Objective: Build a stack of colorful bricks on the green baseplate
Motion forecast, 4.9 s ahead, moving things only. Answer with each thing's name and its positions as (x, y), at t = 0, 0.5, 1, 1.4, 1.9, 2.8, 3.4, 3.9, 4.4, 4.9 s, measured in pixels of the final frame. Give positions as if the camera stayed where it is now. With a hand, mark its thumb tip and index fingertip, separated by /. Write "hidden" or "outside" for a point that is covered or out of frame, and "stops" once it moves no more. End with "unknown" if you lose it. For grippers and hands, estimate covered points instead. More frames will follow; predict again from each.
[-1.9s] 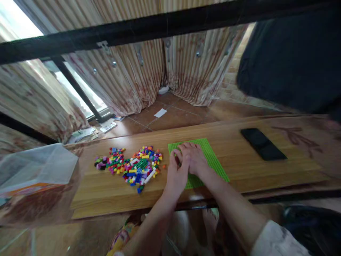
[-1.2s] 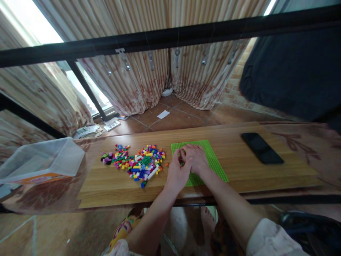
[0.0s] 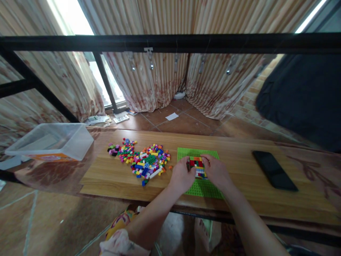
long white brick: (155, 173) (155, 173) (155, 173) (155, 173) (163, 167) (180, 155) (197, 152) (192, 157) stops
left hand: (193, 169)/(190, 157) (195, 168)/(190, 157) (183, 164)/(186, 164) (154, 174)/(157, 174) (156, 172)/(158, 173) (181, 154)/(179, 150) (195, 154)/(197, 150) (185, 154)/(188, 159) stops
right hand: (204, 158)/(199, 157) (204, 160)/(198, 158) (203, 160)/(199, 158) (202, 159)/(197, 158) (202, 160)/(198, 158) (199, 154)/(194, 152) (203, 153)/(197, 152) (197, 156)/(193, 157) stops

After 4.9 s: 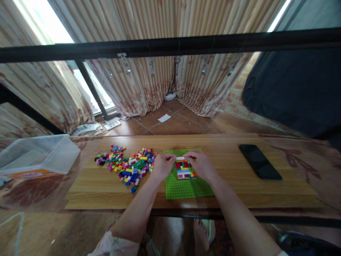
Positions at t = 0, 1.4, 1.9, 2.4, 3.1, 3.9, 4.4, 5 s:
long yellow brick: hidden hidden hidden hidden (170, 153) (194, 156) (190, 158) (179, 161)
left hand: (175, 158)/(179, 162) (173, 159)/(178, 156) (140, 160)/(147, 154) (143, 161)/(147, 158) (172, 155)/(171, 152) (175, 155)/(179, 151) (172, 156)/(179, 155) (175, 158)/(180, 158)
right hand: (185, 157)/(182, 160) (192, 156)/(189, 157) (191, 156)/(190, 157) (190, 156)/(189, 159) (186, 152)/(182, 152) (198, 156)/(195, 156) (195, 157)/(191, 158) (183, 160)/(181, 161)

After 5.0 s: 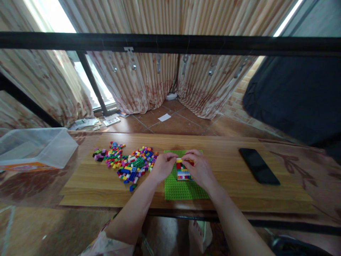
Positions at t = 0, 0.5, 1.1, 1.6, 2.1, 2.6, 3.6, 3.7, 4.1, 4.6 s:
blue brick: hidden hidden hidden hidden hidden hidden (187, 149) (194, 149) (198, 158) (194, 162)
left hand: (175, 158)/(181, 159) (178, 159)/(181, 160) (177, 159)/(181, 159) (169, 154)/(174, 155) (144, 143)/(146, 143) (130, 142)/(132, 142) (161, 155)/(165, 155) (165, 156)/(170, 157) (175, 158)/(179, 157) (177, 161)/(179, 159)
right hand: (183, 160)/(181, 162) (183, 160)/(181, 162) (183, 161)/(181, 163) (188, 156)/(185, 157) (150, 179)/(146, 181) (128, 181)/(132, 176) (192, 146)/(187, 146) (198, 146)/(194, 147) (200, 153)/(198, 157) (195, 158)/(193, 164)

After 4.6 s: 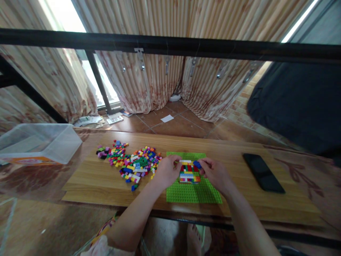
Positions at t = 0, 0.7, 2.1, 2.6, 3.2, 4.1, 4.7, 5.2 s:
left hand: (180, 163)/(182, 161) (179, 164)/(182, 162) (178, 166)/(182, 163) (159, 158)/(163, 157) (134, 170)/(144, 169) (142, 174)/(146, 177) (147, 171)/(146, 174) (181, 166)/(178, 165)
right hand: (199, 161)/(196, 167) (196, 169)/(193, 163) (193, 168)/(191, 163) (193, 168)/(191, 163) (198, 161)/(195, 160) (197, 161)/(195, 161) (198, 159)/(194, 160) (186, 165)/(182, 160)

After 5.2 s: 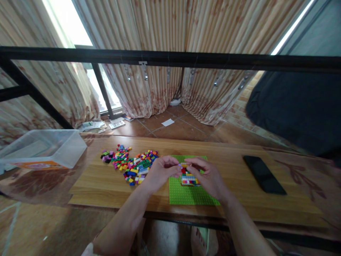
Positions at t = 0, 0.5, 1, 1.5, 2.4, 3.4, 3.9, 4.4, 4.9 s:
small lilac brick: (181, 166) (188, 169) (194, 165) stops
left hand: (184, 168)/(180, 168) (192, 169)/(188, 165) (178, 167)/(181, 167) (180, 169)/(183, 170) (179, 169)/(181, 169) (150, 149)/(151, 148) (145, 150)/(146, 149) (146, 153)/(149, 151) (156, 157)/(158, 156)
right hand: (188, 167)/(184, 163) (189, 171)/(186, 168) (195, 165)/(193, 165) (193, 166)/(192, 165) (195, 163)/(192, 164) (187, 164)/(185, 164) (156, 184)/(152, 183) (156, 182)/(154, 184) (167, 168)/(165, 170)

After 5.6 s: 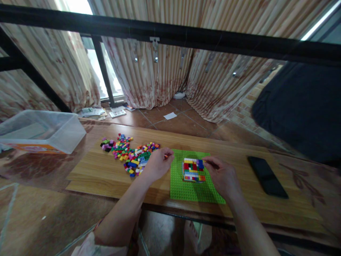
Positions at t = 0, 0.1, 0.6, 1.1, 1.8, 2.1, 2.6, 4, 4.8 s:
left hand: (172, 157)/(176, 159) (173, 158)/(177, 161) (173, 159)/(176, 162) (172, 158)/(175, 161) (158, 146)/(161, 147) (154, 141)/(156, 141) (143, 134)/(146, 136) (163, 161)/(166, 161) (163, 151)/(160, 149)
right hand: (204, 162)/(201, 162) (202, 162)/(199, 163) (198, 165)/(195, 164) (197, 165)/(198, 155) (204, 158)/(206, 152) (196, 156)/(196, 154) (164, 173)/(159, 173) (163, 162)/(161, 159) (169, 166)/(162, 166)

